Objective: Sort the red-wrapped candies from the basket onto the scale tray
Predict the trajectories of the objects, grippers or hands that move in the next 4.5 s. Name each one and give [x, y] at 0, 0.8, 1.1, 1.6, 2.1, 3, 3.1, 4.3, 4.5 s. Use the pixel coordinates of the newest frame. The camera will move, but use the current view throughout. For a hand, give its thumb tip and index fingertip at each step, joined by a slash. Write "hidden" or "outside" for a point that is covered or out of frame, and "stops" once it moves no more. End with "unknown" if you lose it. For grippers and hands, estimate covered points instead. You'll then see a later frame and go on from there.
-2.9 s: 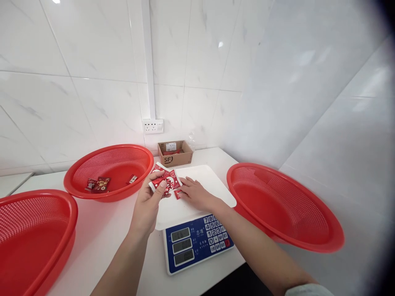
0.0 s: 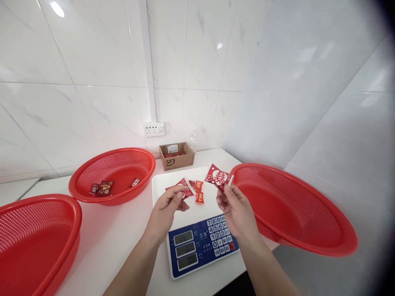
large red-and-white candy packet: [218, 177] [200, 190] [199, 193] [198, 192] [198, 192] [199, 192] [200, 192] [199, 191] [200, 188]
large red-and-white candy packet: [182, 188] [199, 212] [200, 216] [197, 213] [198, 217] [202, 217] [201, 217] [199, 215] [199, 211]
left hand: [182, 191]/[187, 189] [205, 214]/[199, 189] [203, 207]/[201, 195] [191, 198]/[190, 208] [190, 196]/[190, 209] [191, 196]/[198, 199] [195, 199]/[202, 200] [192, 197]/[199, 197] [198, 201]/[201, 195]
right hand: [224, 186]/[223, 194] [212, 191]/[211, 202] [210, 192]/[211, 204] [206, 195]/[204, 201] [206, 199]/[209, 207] [208, 199]/[212, 207] [209, 199]/[211, 207] [208, 196]/[215, 210] [208, 196]/[214, 209]

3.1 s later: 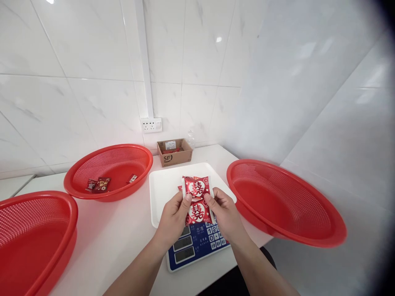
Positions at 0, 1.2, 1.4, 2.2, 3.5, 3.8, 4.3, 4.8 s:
large red-and-white candy packet: [197, 187] [196, 187] [197, 183] [191, 189] [186, 198] [185, 196] [189, 199] [191, 200]
large red-and-white candy packet: [198, 212] [196, 210] [196, 206] [191, 212] [190, 220] [196, 221] [201, 220] [201, 221]
left hand: [192, 195]/[199, 195] [189, 192]/[196, 193] [194, 196]/[198, 191] [191, 193]/[195, 194] [188, 194]/[186, 191] [187, 192]/[185, 192] [191, 196]/[191, 192] [188, 192]/[188, 195]
right hand: [206, 195]/[208, 202] [205, 192]/[212, 205] [205, 191]/[211, 204] [199, 197]/[205, 209] [195, 201]/[208, 211] [194, 202]/[196, 204] [200, 198]/[203, 202] [201, 198]/[206, 204]

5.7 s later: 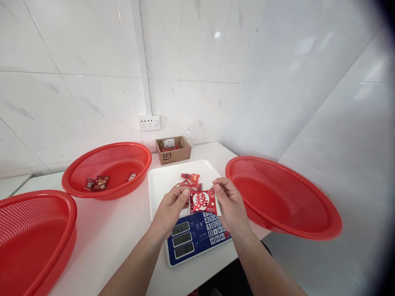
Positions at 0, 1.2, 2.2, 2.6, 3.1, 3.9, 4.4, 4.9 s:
large red-and-white candy packet: [202, 201] [194, 199] [193, 201] [193, 202] [198, 204] [197, 206] stops
left hand: [189, 189]/[195, 192] [189, 192]/[186, 195] [193, 195]/[195, 193] [193, 195]/[193, 197] [181, 185]/[184, 180] [186, 189]/[183, 176] [190, 191]/[187, 178] [190, 193]/[176, 172]
right hand: [214, 185]/[214, 184] [204, 193]/[210, 201] [201, 194]/[202, 199] [200, 195]/[201, 200] [204, 191]/[207, 199] [202, 190]/[201, 194] [203, 189]/[204, 194] [206, 188]/[208, 198]

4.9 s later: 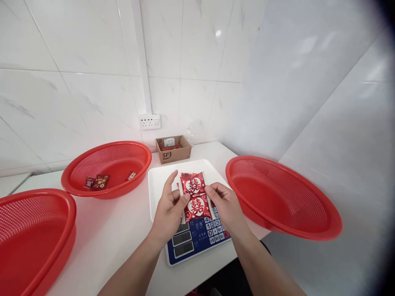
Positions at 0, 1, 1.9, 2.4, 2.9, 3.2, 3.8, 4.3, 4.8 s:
large red-and-white candy packet: [193, 184] [192, 185] [190, 192] [188, 194] [194, 202] [194, 201] [189, 191] [190, 190] [192, 187]
large red-and-white candy packet: [197, 206] [197, 207] [198, 215] [204, 216] [209, 217] [212, 213] [203, 219] stops
left hand: [189, 192]/[176, 172] [192, 190]/[195, 185] [182, 186]/[188, 194] [182, 187]/[184, 201] [188, 190]/[182, 207] [186, 190]/[183, 207] [180, 185]/[183, 200] [194, 194]/[193, 210] [190, 189]/[192, 197]
right hand: [206, 187]/[208, 197] [205, 187]/[206, 197] [203, 191]/[207, 201] [205, 192]/[200, 189] [206, 194]/[208, 197] [207, 192]/[209, 197] [201, 197]/[202, 200] [203, 195]/[206, 202] [204, 193]/[209, 201]

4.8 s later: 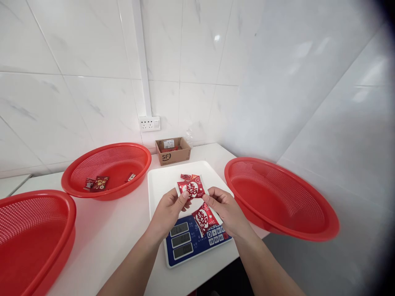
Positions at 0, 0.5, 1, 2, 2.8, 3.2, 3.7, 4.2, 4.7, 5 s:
large red-and-white candy packet: [191, 188] [190, 192] [173, 182] [165, 187] [163, 185] [165, 185] [165, 185] [169, 185] [173, 182] [172, 181]
large red-and-white candy packet: [205, 218] [205, 219] [201, 200] [182, 198] [180, 197] [182, 197] stops
small dark red candy: [184, 185] [184, 185] [184, 185] [184, 185] [195, 196] [197, 198] [197, 198] [197, 198] [200, 191] [200, 191]
small dark red candy: [185, 177] [185, 177] [185, 177] [185, 177] [185, 177] [185, 177] [184, 177] [189, 190] [190, 186] [190, 186]
small orange-red candy: [195, 188] [195, 188] [195, 188] [194, 190] hidden hidden hidden hidden [207, 189] [209, 183]
left hand: [189, 190]/[191, 198] [182, 187]/[184, 199] [168, 180]/[166, 193] [183, 202]/[183, 191] [176, 200]/[183, 196] [182, 202]/[186, 197] [183, 201]/[186, 196] [176, 194]/[176, 191] [174, 194]/[179, 188] [183, 203]/[186, 195]
right hand: [204, 194]/[208, 202] [203, 196]/[207, 203] [208, 187]/[207, 191] [197, 195]/[189, 193] [202, 194]/[191, 199] [198, 184]/[189, 180] [191, 181]/[182, 176] [198, 190]/[192, 187] [207, 190]/[198, 183] [209, 180]/[205, 178]

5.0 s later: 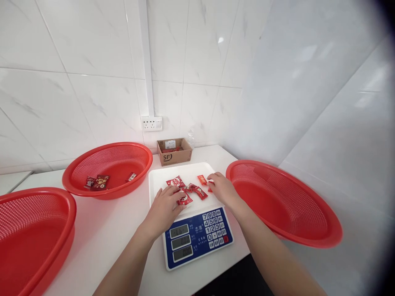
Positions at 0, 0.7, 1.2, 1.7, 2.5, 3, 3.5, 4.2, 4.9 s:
large red-and-white candy packet: [175, 183] [174, 181] [174, 181] [174, 181] [174, 181] [174, 181] [206, 182] [206, 179] [206, 176]
large red-and-white candy packet: [184, 199] [181, 195] [181, 195] [182, 195] [180, 194] [181, 193] [192, 191] [186, 188] [180, 185]
small dark red candy: [191, 188] [191, 189] [190, 194] [191, 198] [194, 197] [196, 196] [197, 196] hidden hidden
small orange-red candy: [210, 186] [206, 177] [206, 177] [206, 177] [206, 177] [206, 177] [206, 177] [204, 183] hidden
left hand: [184, 205]/[187, 197] [175, 197]/[182, 192] [177, 199]/[182, 194] [176, 199]/[183, 194] [179, 200]/[183, 195] [183, 202]/[184, 191] [203, 194]/[194, 175] [211, 191]/[206, 178] [216, 190]/[209, 179]
right hand: [211, 182]/[206, 180] [198, 188]/[193, 181] [203, 197]/[191, 196] [193, 197]/[187, 195] unknown

